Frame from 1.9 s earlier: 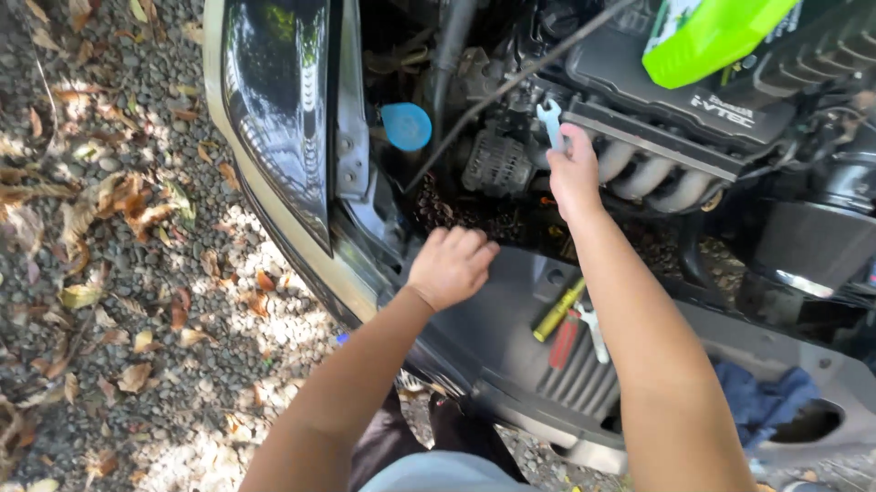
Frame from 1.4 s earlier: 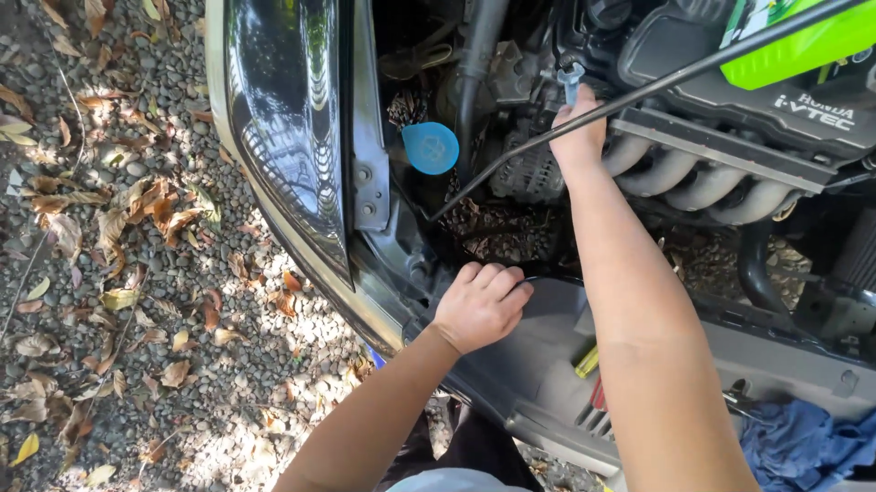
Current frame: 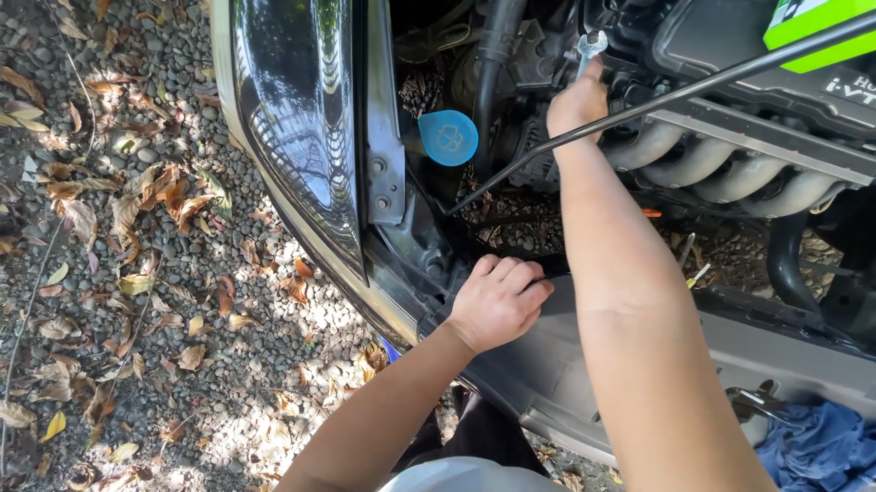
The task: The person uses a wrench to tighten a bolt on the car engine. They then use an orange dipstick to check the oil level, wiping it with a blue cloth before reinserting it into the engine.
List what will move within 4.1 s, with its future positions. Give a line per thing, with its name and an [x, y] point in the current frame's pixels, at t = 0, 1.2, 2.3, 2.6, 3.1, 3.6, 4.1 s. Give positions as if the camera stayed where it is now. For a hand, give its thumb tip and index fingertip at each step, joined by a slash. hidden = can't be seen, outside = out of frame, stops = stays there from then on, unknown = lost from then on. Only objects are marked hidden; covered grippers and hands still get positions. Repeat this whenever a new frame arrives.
long double-ended silver wrench: [584, 66] [596, 72] [596, 55] [594, 50] [586, 50] stops
left hand: [538, 291]/[548, 286] [348, 85]/[323, 56] stops
right hand: [575, 93]/[601, 57] [600, 86]/[606, 60] [600, 99]/[608, 54] [606, 104]/[609, 42] [575, 83]/[589, 63] [587, 93]/[595, 62] [582, 95]/[599, 53]

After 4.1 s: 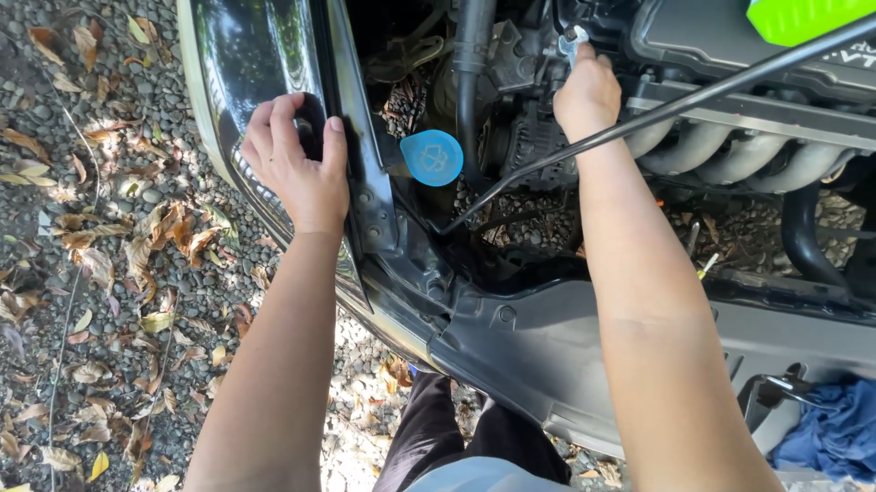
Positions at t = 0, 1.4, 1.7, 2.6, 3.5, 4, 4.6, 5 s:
long double-ended silver wrench: [574, 51] [569, 47] [548, 61] [554, 62] [564, 76] [564, 82] [570, 47] [564, 38]
right hand: [573, 91]/[585, 45] [564, 60]/[572, 48] [551, 61]/[591, 38] [562, 68]/[582, 33] [564, 95]/[569, 48] [561, 76]/[593, 51] [580, 67]/[578, 50] [564, 59]/[569, 41]

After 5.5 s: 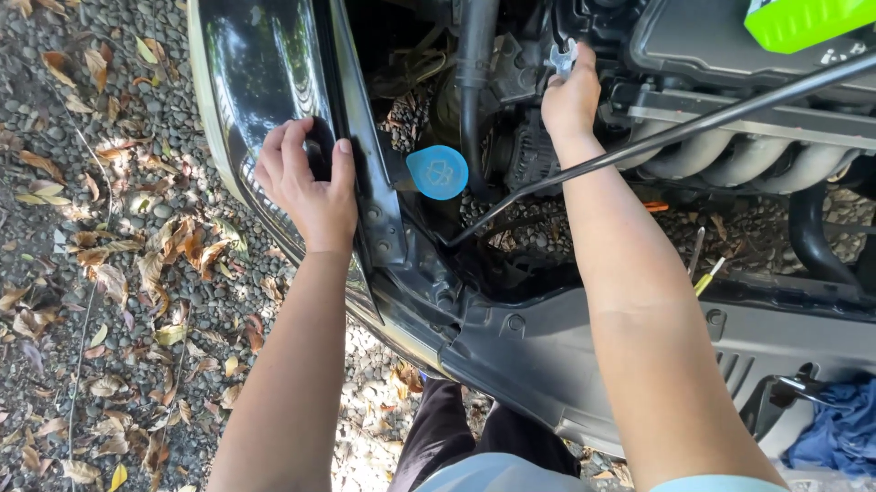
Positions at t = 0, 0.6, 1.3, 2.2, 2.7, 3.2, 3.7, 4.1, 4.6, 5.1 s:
long double-ended silver wrench: [561, 68] [547, 76] [561, 81] [547, 68] [566, 53] [567, 71] [545, 105] [536, 101] [558, 90] [567, 60]
right hand: [564, 75]/[580, 42] [555, 75]/[582, 50] [565, 86]/[577, 51] [559, 75]/[577, 51] [575, 75]/[574, 36] [566, 86]/[576, 47] [536, 109]/[554, 87] [526, 103]/[551, 83] [557, 87]/[585, 68] [569, 77]/[585, 43]

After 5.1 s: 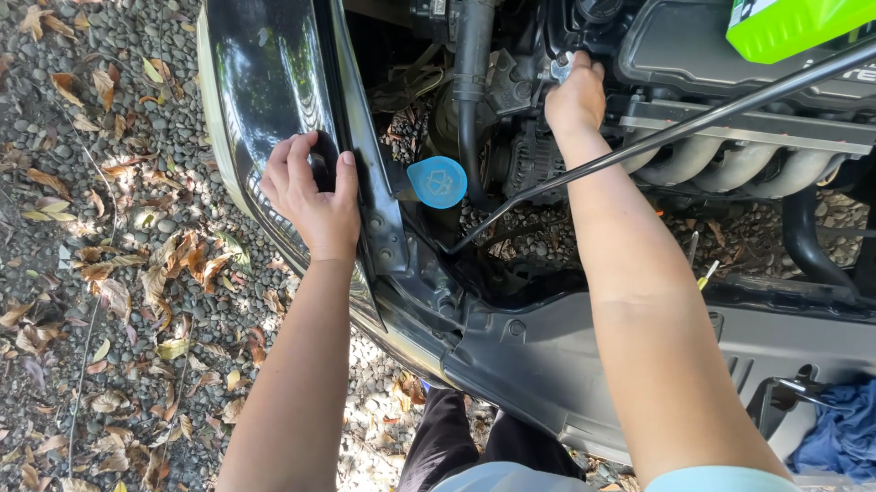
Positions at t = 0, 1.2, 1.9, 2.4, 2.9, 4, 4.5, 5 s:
long double-ended silver wrench: [560, 72] [531, 100] [511, 114] [530, 97] [536, 123] [528, 133] [535, 114] [513, 117]
right hand: [562, 88]/[576, 56] [532, 111]/[538, 81] [509, 113]/[537, 87] [557, 114]/[531, 75] [531, 119]/[539, 82] [536, 152]/[533, 127] [530, 122]/[537, 106] [504, 120]/[531, 100]

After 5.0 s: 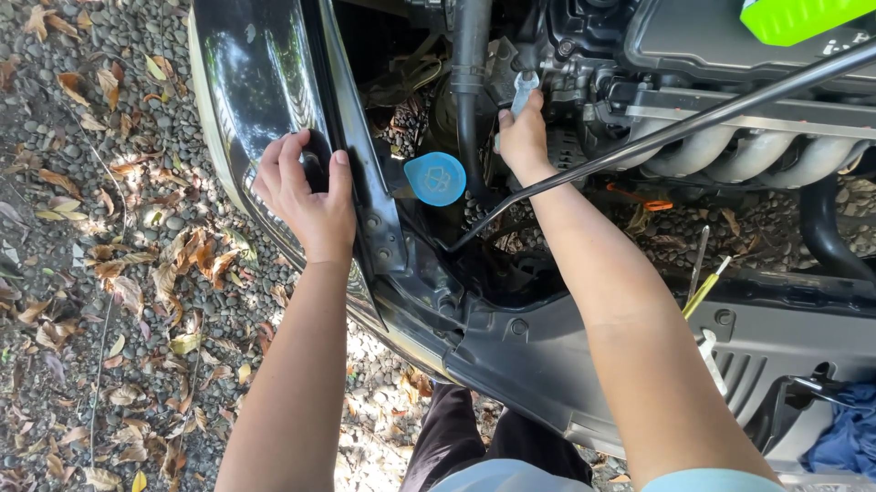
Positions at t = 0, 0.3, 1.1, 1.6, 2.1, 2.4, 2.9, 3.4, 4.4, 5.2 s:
long double-ended silver wrench: [516, 107] [530, 95] [532, 86] [523, 109] [531, 89] [533, 84] [531, 85] [511, 162] [750, 446] [731, 327]
left hand: [336, 154]/[310, 136] [333, 155]/[306, 138] [336, 154]/[310, 138] [336, 155]/[309, 139] [336, 157]/[311, 141] [336, 154]/[309, 138] [337, 154]/[311, 137] [346, 151]/[312, 133] [335, 184]/[310, 167] [634, 332]/[641, 321]
right hand: [507, 110]/[535, 88] [529, 115]/[537, 87] [549, 88]/[530, 66] [525, 92]/[536, 67] [533, 96]/[530, 73] [538, 93]/[526, 66] [539, 91]/[527, 67] [502, 149]/[503, 121] [731, 441]/[743, 408] [713, 324]/[726, 291]

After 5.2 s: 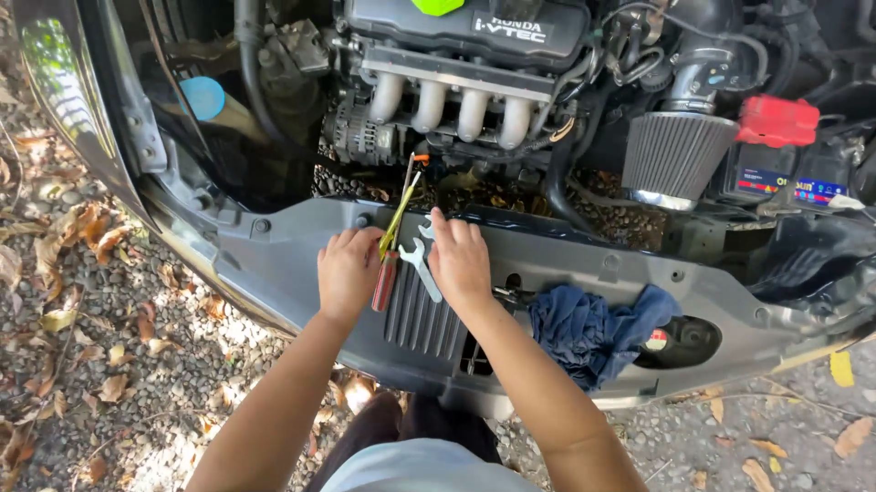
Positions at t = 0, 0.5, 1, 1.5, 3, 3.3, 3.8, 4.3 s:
long double-ended silver wrench: [433, 236] [438, 226] [438, 231] [450, 238] [445, 234] stops
orange-handled oil dipstick: [420, 157] [420, 157] [420, 157] [420, 157] [420, 157] [420, 157] [420, 157] [427, 173]
yellow screwdriver: [396, 221] [394, 224] [386, 217] [376, 231] stops
left hand: [375, 249]/[380, 239] [377, 260]/[372, 246] [376, 261]/[373, 245] [367, 271]/[364, 251] [336, 201]/[335, 196] stops
right hand: [436, 244]/[434, 210] [437, 241]/[439, 209] [441, 245]/[440, 222] [447, 276]/[440, 260] [487, 159]/[476, 146] [465, 175]/[454, 170] [441, 170]/[440, 180] [425, 174]/[426, 187]

